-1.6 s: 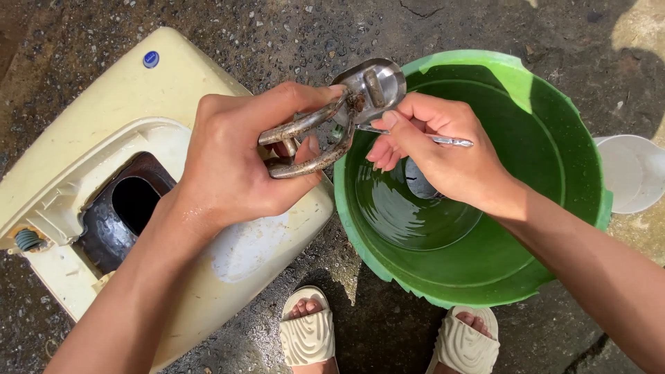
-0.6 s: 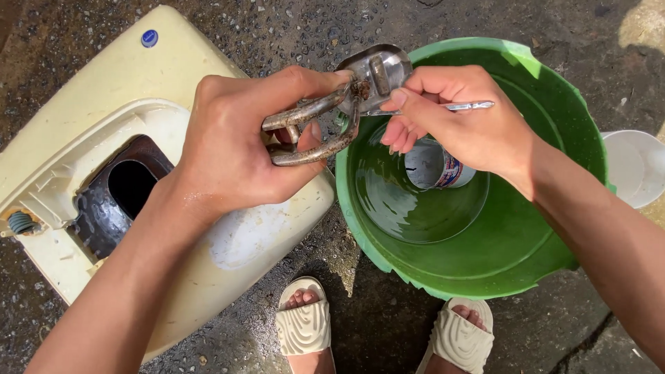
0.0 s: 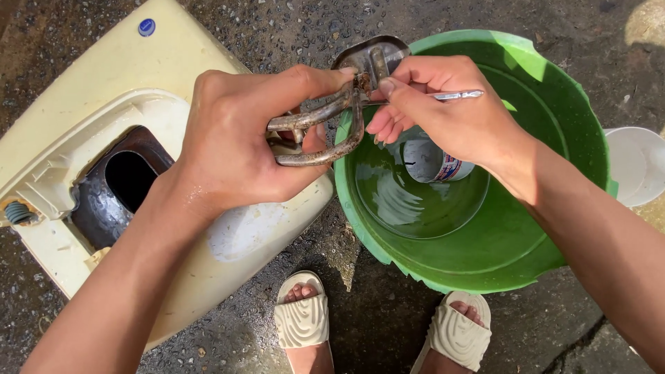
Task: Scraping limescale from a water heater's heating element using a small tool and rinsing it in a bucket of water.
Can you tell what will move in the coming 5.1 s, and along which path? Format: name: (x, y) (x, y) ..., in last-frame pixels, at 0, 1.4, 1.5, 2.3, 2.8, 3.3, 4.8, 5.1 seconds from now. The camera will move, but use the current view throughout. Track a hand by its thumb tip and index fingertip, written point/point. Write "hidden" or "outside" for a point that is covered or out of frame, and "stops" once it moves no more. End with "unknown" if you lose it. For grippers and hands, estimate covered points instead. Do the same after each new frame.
metal heating element: (341, 102) (330, 80) (329, 81) (329, 80) (332, 76) (332, 77) (329, 74) (328, 74)
thin metal scraping tool: (428, 98) (404, 118) (405, 134) (405, 132) (403, 130) (403, 127) (394, 131) (401, 136)
left hand: (320, 136)/(339, 84) (313, 128)/(334, 69) (301, 128)/(328, 69) (309, 130)/(333, 72) (302, 130)/(329, 64) (302, 127)/(332, 63) (298, 128)/(324, 66) (298, 129)/(327, 67)
right hand: (391, 91)/(380, 104) (369, 97)/(367, 111) (373, 117)/(366, 121) (367, 118)/(376, 133) (370, 135)/(374, 118) (375, 130)/(372, 126) (363, 126)/(362, 128) (369, 134)/(364, 129)

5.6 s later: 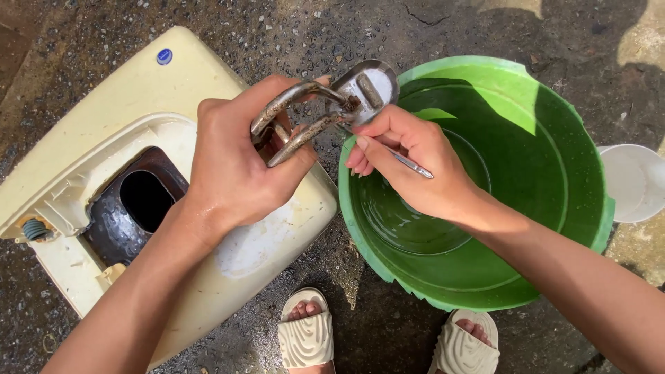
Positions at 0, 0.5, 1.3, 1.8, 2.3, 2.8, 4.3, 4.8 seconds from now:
metal heating element: (330, 104) (331, 108) (331, 111) (333, 111) (428, 180) (414, 195) (437, 175) (432, 161)
thin metal scraping tool: (391, 153) (402, 150) (406, 154) (452, 154) (523, 206) (504, 208) (490, 203) (494, 203)
left hand: (302, 149)/(324, 97) (307, 160)/(330, 99) (306, 162)/(330, 107) (308, 164)/(332, 101) (419, 199)/(417, 181) (412, 212)/(407, 190) (437, 187)/(418, 183) (459, 154)/(428, 161)
right hand: (364, 148)/(361, 149) (370, 148)/(366, 151) (377, 156)/(368, 152) (427, 160)/(412, 159) (504, 209)/(513, 213) (499, 203)/(506, 202) (493, 193)/(500, 197) (494, 195)/(498, 197)

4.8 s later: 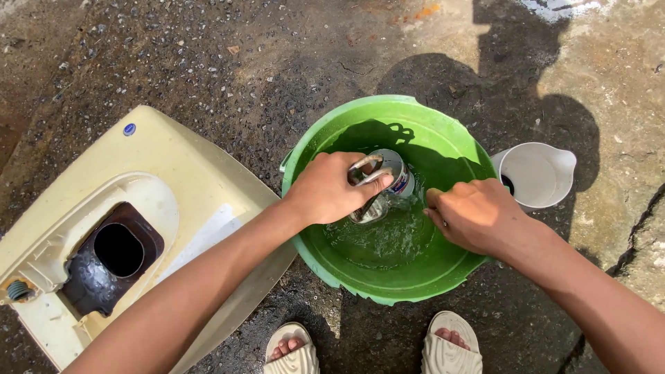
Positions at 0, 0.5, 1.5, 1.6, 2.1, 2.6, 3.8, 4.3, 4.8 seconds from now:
metal heating element: (368, 187) (334, 183) (368, 192) (366, 193) (374, 191) (387, 201) (387, 197) (377, 192) (373, 197)
thin metal scraping tool: (439, 218) (447, 201) (478, 148) (476, 147) (458, 151) (446, 163) (427, 159) (414, 163) (408, 171)
left hand: (385, 178)/(367, 188) (311, 193)/(321, 166) (333, 231)/(367, 223) (336, 234)/(357, 203) (354, 231)/(368, 205) (371, 241)/(395, 238) (369, 269)/(389, 221) (369, 271)/(377, 221) (354, 273)/(382, 218)
right hand: (436, 210)/(443, 213) (422, 192)/(426, 200) (454, 145)/(423, 119) (453, 143)/(423, 121) (410, 163)/(403, 140) (396, 164)/(384, 144) (390, 153)/(394, 138) (379, 155)/(370, 151) (376, 172)/(363, 173)

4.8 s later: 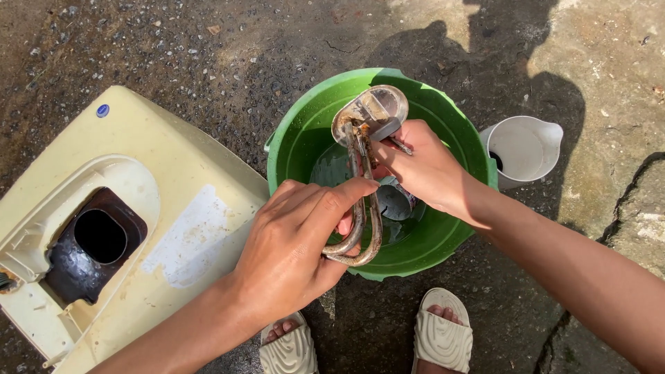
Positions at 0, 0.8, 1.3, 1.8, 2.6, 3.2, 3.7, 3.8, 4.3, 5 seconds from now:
metal heating element: (362, 168) (359, 174) (361, 177) (377, 170) (366, 162) (387, 153) (395, 161) (383, 157) (318, 128) (365, 138)
thin metal scraping tool: (397, 143) (408, 115) (405, 125) (415, 162) (424, 150) (423, 148) (421, 146) (404, 156) (448, 131) (463, 111)
left hand: (344, 244)/(369, 186) (352, 244)/(368, 177) (351, 227)/(357, 162) (372, 172)/(367, 157) (358, 176)/(351, 164) (380, 190)/(369, 144) (399, 229)/(406, 226) (367, 211)/(386, 203) (301, 153)/(295, 99) (315, 140)/(318, 132)
right hand: (364, 146)/(351, 148) (374, 118)/(374, 125) (378, 140)/(378, 139) (409, 177)/(412, 185) (410, 144)/(415, 163) (391, 143)/(366, 150) (374, 157)/(366, 157) (365, 151)/(361, 171) (413, 119)/(396, 130) (416, 120)/(404, 99)

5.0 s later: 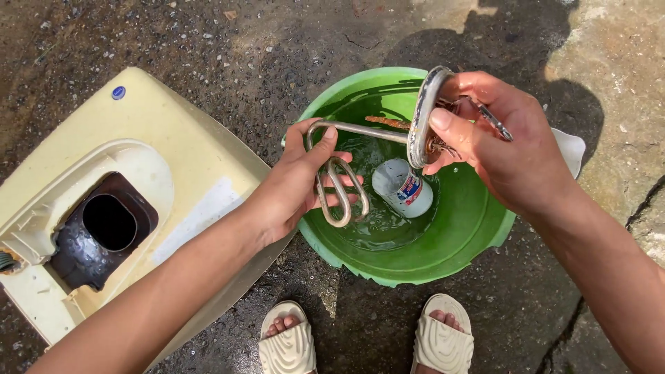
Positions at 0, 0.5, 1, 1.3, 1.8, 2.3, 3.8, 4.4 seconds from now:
metal heating element: (379, 135) (387, 150) (383, 152) (383, 148) (356, 145) (362, 88) (374, 203) (354, 209)
thin metal scraping tool: (486, 114) (460, 121) (447, 133) (451, 131) (454, 128) (519, 129) (440, 142) (432, 122)
left hand: (327, 133)/(328, 125) (345, 141)/(341, 122) (359, 146)/(367, 130) (358, 144)/(369, 119) (361, 164)/(346, 99) (286, 115)/(291, 61) (335, 105)/(369, 132) (327, 108)/(361, 135)
right hand: (437, 120)/(424, 97) (413, 163)/(405, 110) (408, 164)/(398, 129) (406, 158)/(395, 138) (428, 117)/(389, 117) (645, 106)/(492, 114) (424, 145)/(404, 131) (447, 97)/(438, 113)

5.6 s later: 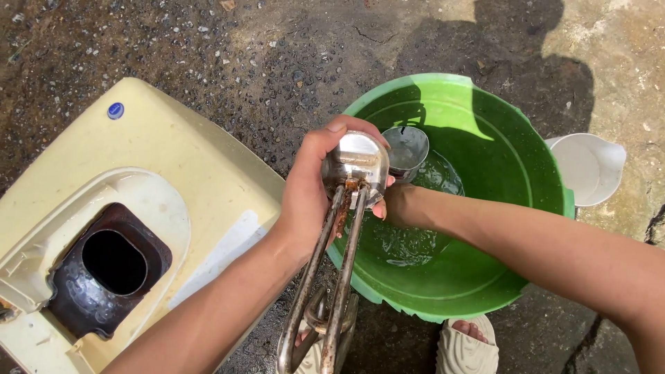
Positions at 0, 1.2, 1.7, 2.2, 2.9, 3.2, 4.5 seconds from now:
metal heating element: (341, 234) (348, 267) (352, 270) (348, 273) (341, 285) (340, 289) (349, 277)
thin metal scraping tool: hidden (419, 172) (417, 166) (419, 181) (424, 233) (426, 238) (430, 198)
left hand: (333, 132)/(376, 143) (417, 194)/(430, 188) (417, 181)/(423, 203) (421, 197)/(432, 217) (427, 208)/(437, 231) (428, 215)/(442, 233) (419, 209)/(433, 199)
right hand: (396, 215)/(386, 212) (440, 168)/(429, 152) (462, 135)/(445, 146) (433, 179)/(420, 167) (444, 193)/(430, 180) (446, 201)/(438, 188) (463, 215)/(463, 189)

